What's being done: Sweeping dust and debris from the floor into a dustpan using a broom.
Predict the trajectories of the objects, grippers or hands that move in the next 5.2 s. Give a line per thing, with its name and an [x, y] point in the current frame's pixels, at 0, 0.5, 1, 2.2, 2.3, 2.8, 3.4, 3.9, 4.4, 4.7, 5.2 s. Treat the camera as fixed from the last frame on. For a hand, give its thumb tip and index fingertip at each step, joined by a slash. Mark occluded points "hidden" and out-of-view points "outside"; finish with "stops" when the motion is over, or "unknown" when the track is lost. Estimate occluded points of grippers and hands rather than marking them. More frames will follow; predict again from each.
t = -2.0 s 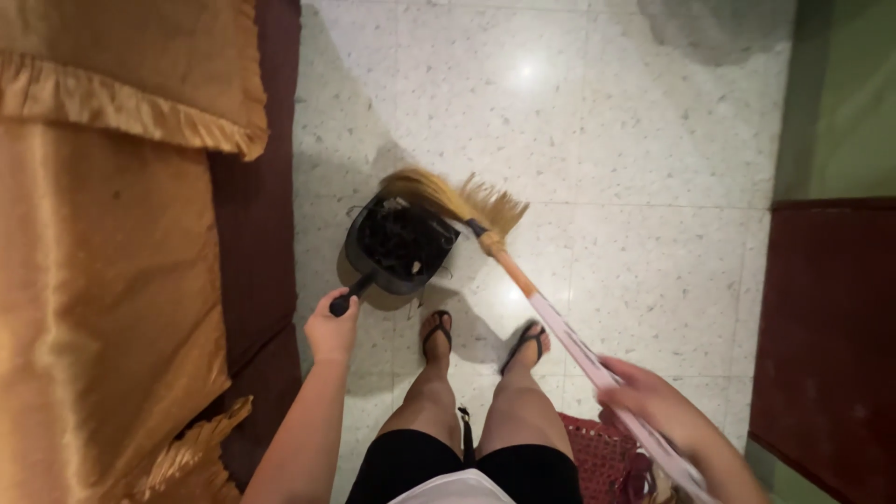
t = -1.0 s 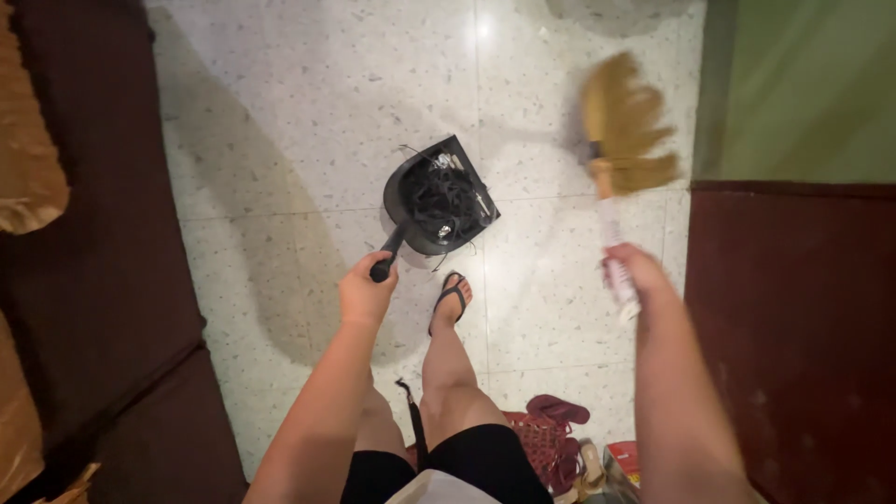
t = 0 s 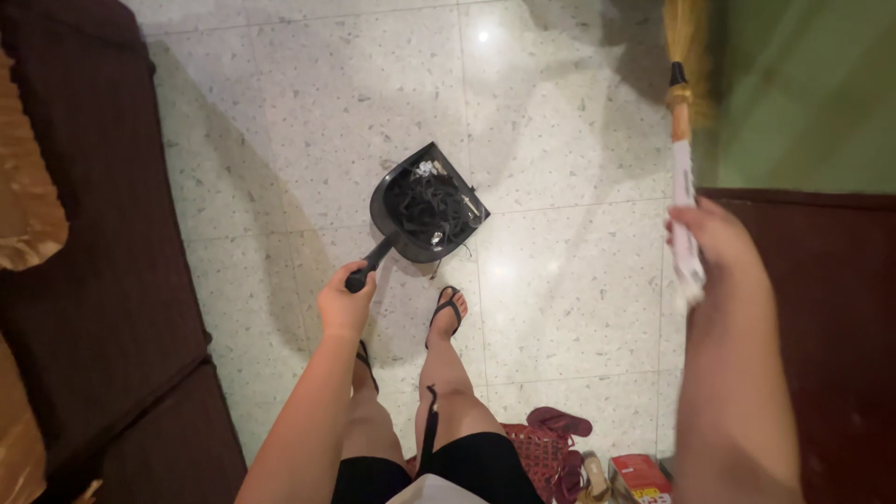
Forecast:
black long-handled dustpan: [427, 206] [415, 199] [363, 202] [178, 174] [163, 179] [144, 207] [128, 236] [141, 281] [140, 256] [200, 203] [257, 167]
straw broom with white handle: [680, 133] [507, 200] [594, 231] [298, 36] [282, 9] [220, 162] [129, 71] [163, 213] [306, 177] [487, 162] [368, 202]
left hand: [371, 276]/[360, 265] [360, 272]/[351, 260] [297, 265]/[288, 253] [148, 265]/[140, 254] [134, 280]/[129, 269] [110, 306]/[111, 303] [112, 349]/[109, 348] [130, 387]/[134, 388] [115, 353]/[116, 350] [150, 302]/[148, 292] [194, 236]/[186, 227]
right hand: [673, 210]/[670, 206] [547, 286]/[546, 267] [625, 372]/[631, 338] [342, 150]/[358, 149] [325, 105]/[337, 105] [266, 232]/[290, 211] [199, 173]/[228, 137] [212, 267]/[233, 250] [367, 327]/[402, 289] [489, 278]/[500, 269] [382, 287]/[381, 290]

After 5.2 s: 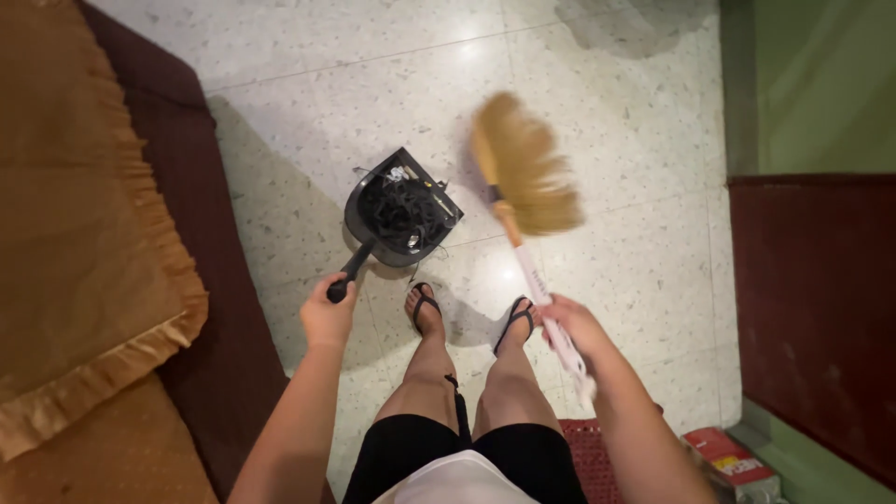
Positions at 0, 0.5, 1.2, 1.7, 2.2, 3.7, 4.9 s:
black long-handled dustpan: [400, 211] [447, 188] [569, 91] [577, 64] outside outside outside
straw broom with white handle: [512, 231] [668, 218] [694, 84] [776, 113] [703, 18] outside [564, 20]
left hand: [352, 284]/[340, 276] [391, 245]/[378, 236] [514, 148]/[501, 141] [511, 100]/[499, 92] outside [388, 12]/[376, 5] [340, 41]/[330, 40]
right hand: [543, 307]/[535, 310] [711, 354]/[705, 325] [699, 153]/[691, 157] [868, 238]/[847, 218] [768, 122]/[752, 125] [648, 73]/[642, 71] [603, 96]/[586, 99]

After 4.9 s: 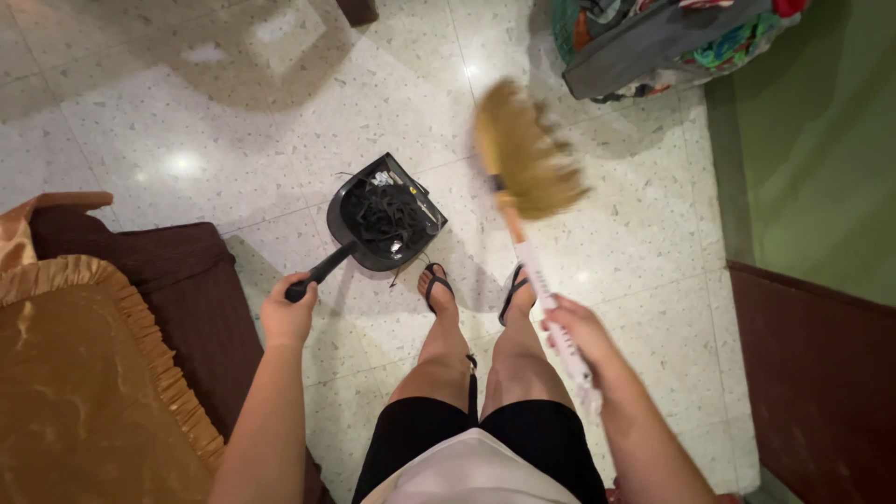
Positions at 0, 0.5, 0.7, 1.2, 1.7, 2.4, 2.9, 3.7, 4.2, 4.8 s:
black long-handled dustpan: [384, 217] [393, 213] [397, 214] [369, 235] [394, 225] [592, 160] [631, 154] [604, 166] [541, 177] [531, 181]
straw broom with white handle: [515, 231] [565, 270] [630, 260] [478, 258] [572, 291] [801, 178] [779, 111] [764, 245] [646, 236] [721, 323]
left hand: [316, 285]/[309, 278] [309, 281]/[300, 273] [299, 290]/[290, 280] [289, 313]/[282, 307] [309, 298]/[299, 291] [500, 225]/[489, 218] [545, 216]/[533, 210] [511, 218]/[499, 208] [466, 213]/[458, 203] [449, 220]/[441, 209]
right hand: [551, 313]/[540, 301] [648, 442]/[648, 398] [661, 401]/[670, 363] [523, 341]/[512, 323] [690, 482]/[672, 430] [812, 288]/[823, 253] [788, 199]/[786, 166] [794, 363]/[798, 334] [635, 319]/[640, 305] [733, 471]/[736, 448]

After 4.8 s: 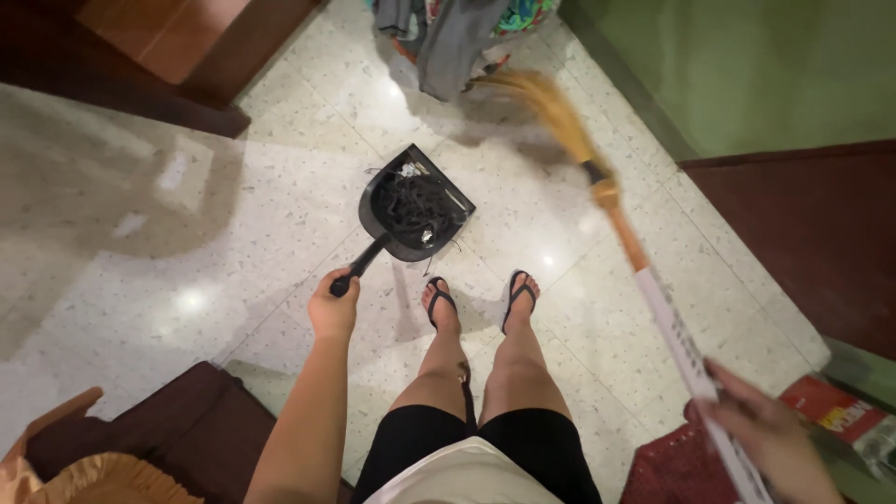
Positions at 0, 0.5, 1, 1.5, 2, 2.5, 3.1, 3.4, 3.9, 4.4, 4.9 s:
black long-handled dustpan: [413, 207] [378, 234] [387, 231] [448, 216] [500, 214] [580, 220] [641, 233] [651, 236] [630, 236] [584, 229] [530, 232]
straw broom with white handle: [634, 256] [524, 213] [581, 273] [659, 214] [665, 292] [702, 260] [836, 394] [813, 379] [746, 317] [789, 270] [708, 313]
left hand: [355, 279]/[346, 272] [317, 311]/[307, 306] [320, 304]/[311, 298] [381, 275]/[373, 266] [427, 268]/[421, 258] [510, 264]/[503, 254] [568, 262]/[559, 252] [576, 260]/[567, 251] [554, 261]/[544, 253] [507, 267]/[497, 260] [452, 287]/[441, 278]
right hand: [694, 399]/[701, 369] [549, 282]/[543, 274] [671, 420]/[666, 381] [657, 275]/[654, 269] [728, 439]/[725, 409] [715, 327]/[706, 318] outside/[837, 503] [790, 413]/[783, 410] [774, 406]/[752, 388] [799, 355]/[790, 336] [798, 440]/[775, 412]

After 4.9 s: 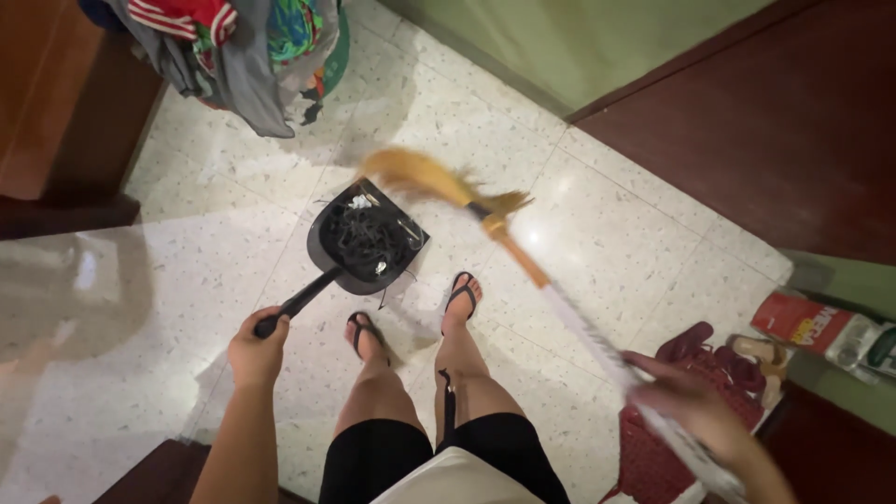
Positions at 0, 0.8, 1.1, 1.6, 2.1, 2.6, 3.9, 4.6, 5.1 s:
black long-handled dustpan: [365, 239] [247, 305] [229, 317] [197, 403] outside outside outside [249, 503] [247, 492]
straw broom with white handle: [538, 277] [356, 326] [384, 344] [322, 276] [236, 367] [283, 478] [376, 374] [354, 384] [302, 465]
left hand: [286, 318]/[276, 312] [183, 379]/[178, 372] [174, 406]/[169, 398] outside outside outside outside outside outside
right hand: [630, 391]/[623, 362] [405, 411]/[409, 391] [460, 489]/[475, 447] [400, 328]/[412, 301] [288, 385]/[297, 376] outside/[358, 479] [488, 459]/[487, 405] [405, 417]/[412, 415] outside/[417, 503]

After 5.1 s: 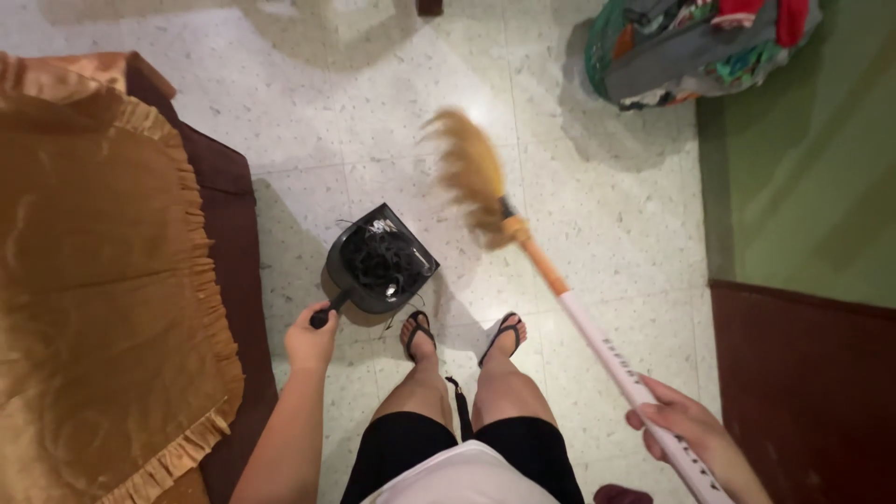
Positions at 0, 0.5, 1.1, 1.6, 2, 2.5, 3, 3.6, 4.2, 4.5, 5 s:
black long-handled dustpan: [381, 262] [405, 218] [400, 131] [349, 89] [354, 68] outside outside outside outside outside outside
straw broom with white handle: [556, 283] [614, 200] [563, 108] [506, 27] outside outside outside outside outside outside outside
left hand: [334, 312]/[325, 306] [359, 262]/[348, 261] [333, 177]/[319, 184] [293, 118]/[282, 120] [296, 91]/[285, 95] [260, 28]/[251, 37] outside outside outside outside outside
right hand: [644, 402]/[633, 384] [654, 288]/[650, 287] [623, 152]/[622, 164] [563, 88]/[560, 103] [592, 20]/[589, 35] outside outside outside outside outside outside

